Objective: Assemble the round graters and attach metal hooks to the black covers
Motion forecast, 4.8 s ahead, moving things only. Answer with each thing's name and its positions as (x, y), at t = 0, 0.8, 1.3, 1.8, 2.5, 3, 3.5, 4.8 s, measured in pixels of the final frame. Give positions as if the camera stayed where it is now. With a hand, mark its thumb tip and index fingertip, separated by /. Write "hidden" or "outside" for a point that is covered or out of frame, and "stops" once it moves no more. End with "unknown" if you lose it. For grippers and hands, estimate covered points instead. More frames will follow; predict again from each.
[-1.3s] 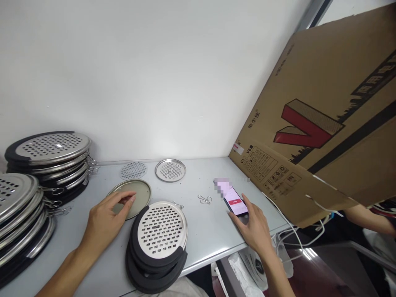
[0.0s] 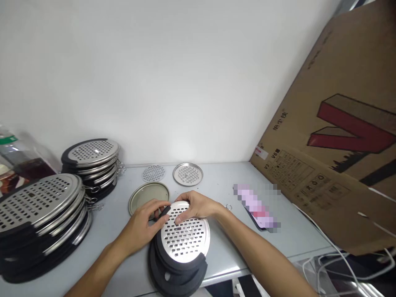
perforated steel lid: (184, 232) (202, 204) (196, 178) hidden hidden (182, 191) (203, 174) (175, 196)
black round cover: (178, 265) (184, 235) (186, 239) stops
silver round metal tray: hidden hidden (193, 181) (190, 189) (184, 193) (173, 181) (149, 172) (148, 207)
small perforated metal disc: hidden hidden hidden hidden hidden (180, 193) (200, 174) (175, 196)
left hand: (168, 214)/(172, 206) (168, 222)/(174, 205) (179, 205)/(174, 173) (184, 198)/(181, 174) (189, 211)/(181, 178) (169, 190)/(176, 175) (141, 171)/(142, 166) (141, 192)/(142, 192)
right hand: (178, 227)/(174, 210) (200, 191)/(199, 184) (194, 168)/(193, 172) (197, 174)/(182, 176) (196, 177)/(183, 174) (195, 175)/(184, 175) (223, 162)/(204, 162) (184, 183)/(177, 182)

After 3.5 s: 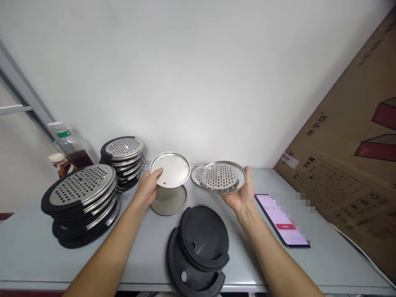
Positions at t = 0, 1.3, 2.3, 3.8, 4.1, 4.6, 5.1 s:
perforated steel lid: (223, 177) (189, 195) (197, 186) (206, 174) stops
silver round metal tray: (170, 169) (166, 203) (170, 202) stops
small perforated metal disc: (220, 176) (192, 195) (177, 170) (166, 165) (177, 170) (180, 172) (180, 172)
left hand: (163, 167)/(163, 163) (161, 187)/(161, 188) (169, 171)/(169, 180) (160, 168)/(160, 169) (169, 169)/(170, 172) (172, 176)/(169, 174) (122, 180)/(114, 171)
right hand: (246, 166)/(225, 164) (203, 183)/(196, 182) (212, 178)/(205, 178) (216, 176)/(221, 172) (215, 177)/(220, 173) (215, 178)/(220, 173) (210, 187)/(211, 178)

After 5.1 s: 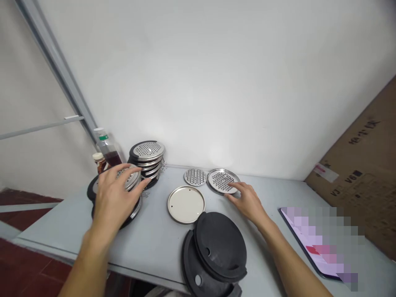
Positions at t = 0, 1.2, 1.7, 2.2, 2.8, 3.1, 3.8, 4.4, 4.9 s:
black round cover: (220, 245) (219, 251) (224, 266) (224, 266) (224, 266) (224, 266) hidden hidden hidden
perforated steel lid: (126, 177) (126, 177) hidden hidden (237, 189) (253, 178) hidden hidden (232, 186)
black round cover: (92, 190) hidden hidden hidden (227, 206) (228, 208) (228, 256) stops
round metal tray with blue printed underside: hidden hidden hidden hidden hidden hidden (252, 188) (226, 189) (199, 172)
right hand: (227, 194)/(228, 185) (220, 223)/(219, 218) (218, 209)/(217, 204) (228, 188)/(222, 181) (246, 183)/(243, 180) (265, 175)/(262, 173) (249, 175)/(229, 178) (243, 179)/(227, 177) (253, 176)/(234, 174)

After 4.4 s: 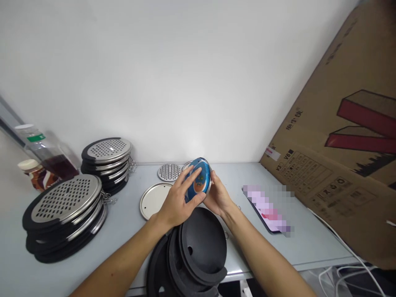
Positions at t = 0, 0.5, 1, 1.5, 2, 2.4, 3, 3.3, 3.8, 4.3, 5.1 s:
perforated steel lid: hidden (202, 177) (215, 166) (198, 170) stops
round metal tray with blue printed underside: (197, 181) (170, 168) (153, 198) (159, 201) (162, 206) stops
small perforated metal disc: hidden (170, 168) (154, 198) (161, 201) (164, 200) (165, 197) (169, 198) stops
left hand: (204, 193)/(202, 169) (155, 160)/(171, 159) (157, 182)/(157, 177) (160, 187)/(158, 181) (170, 208)/(171, 190) (168, 204)/(170, 183) (174, 213)/(176, 187) (173, 199)/(175, 179) (176, 206)/(177, 187) (176, 208)/(178, 187) (169, 212)/(173, 184)
right hand: (212, 169)/(198, 169) (220, 165)/(204, 165) (230, 162)/(223, 160) (206, 167)/(210, 162) (207, 171)/(213, 164) (207, 171)/(212, 164) (207, 171)/(210, 166) (207, 172)/(209, 166) (207, 172)/(209, 167) (207, 172)/(209, 167) (196, 182)/(193, 181)

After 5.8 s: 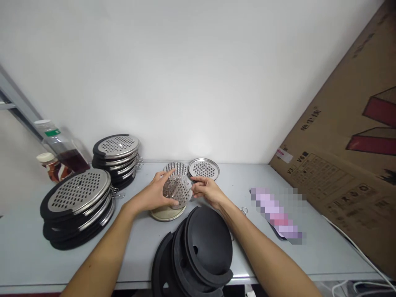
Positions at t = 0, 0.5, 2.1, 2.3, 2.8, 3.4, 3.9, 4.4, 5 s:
small perforated metal disc: (178, 190) (174, 167) (177, 168) stops
perforated steel lid: (77, 190) (77, 190) (76, 191) (71, 184) (207, 176) (254, 158) (218, 175) (215, 177) (212, 180)
black round cover: (55, 214) (55, 214) (52, 219) (46, 214) (196, 193) (223, 206) (215, 229) stops
silver round metal tray: hidden hidden hidden hidden hidden (249, 159) (215, 178) (220, 181) (190, 165)
left hand: (176, 202)/(174, 170) (167, 162)/(166, 161) (65, 180)/(59, 179) (47, 172)/(39, 170) (195, 159)/(195, 149) (213, 187)/(213, 176) (206, 203)/(205, 180) (227, 205)/(222, 166) (179, 167)/(186, 157)
right hand: (191, 189)/(190, 180) (202, 177)/(203, 172) unknown

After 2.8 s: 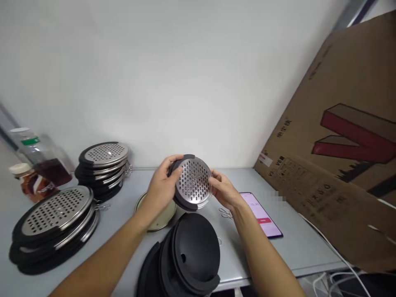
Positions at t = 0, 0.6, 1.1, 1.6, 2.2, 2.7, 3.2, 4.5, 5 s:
perforated steel lid: (194, 181) (240, 163) (206, 179) (202, 181) (196, 183) (200, 177) (197, 178) (190, 170) (190, 171)
black round cover: (182, 198) (211, 209) (202, 234) stops
silver round metal tray: hidden (233, 164) (201, 183) (205, 186) (178, 171) (156, 187) (158, 206) stops
small perforated metal disc: hidden hidden hidden hidden (196, 185) (200, 176) (199, 178) (167, 172) (167, 173)
left hand: (181, 166)/(182, 155) (199, 191)/(200, 181) (193, 207)/(192, 185) (213, 208)/(207, 171) (167, 173)/(175, 164) (148, 179)/(149, 171) (153, 186)/(153, 184) (159, 167)/(158, 166) (140, 167)/(141, 162)
right hand: (209, 177)/(203, 170) (239, 159)/(239, 161) (205, 170)/(202, 174) (215, 171)/(193, 170) (220, 170)/(201, 166) (230, 166)/(210, 163) (220, 167)/(206, 166) (202, 170)/(208, 163) (207, 173)/(211, 166)

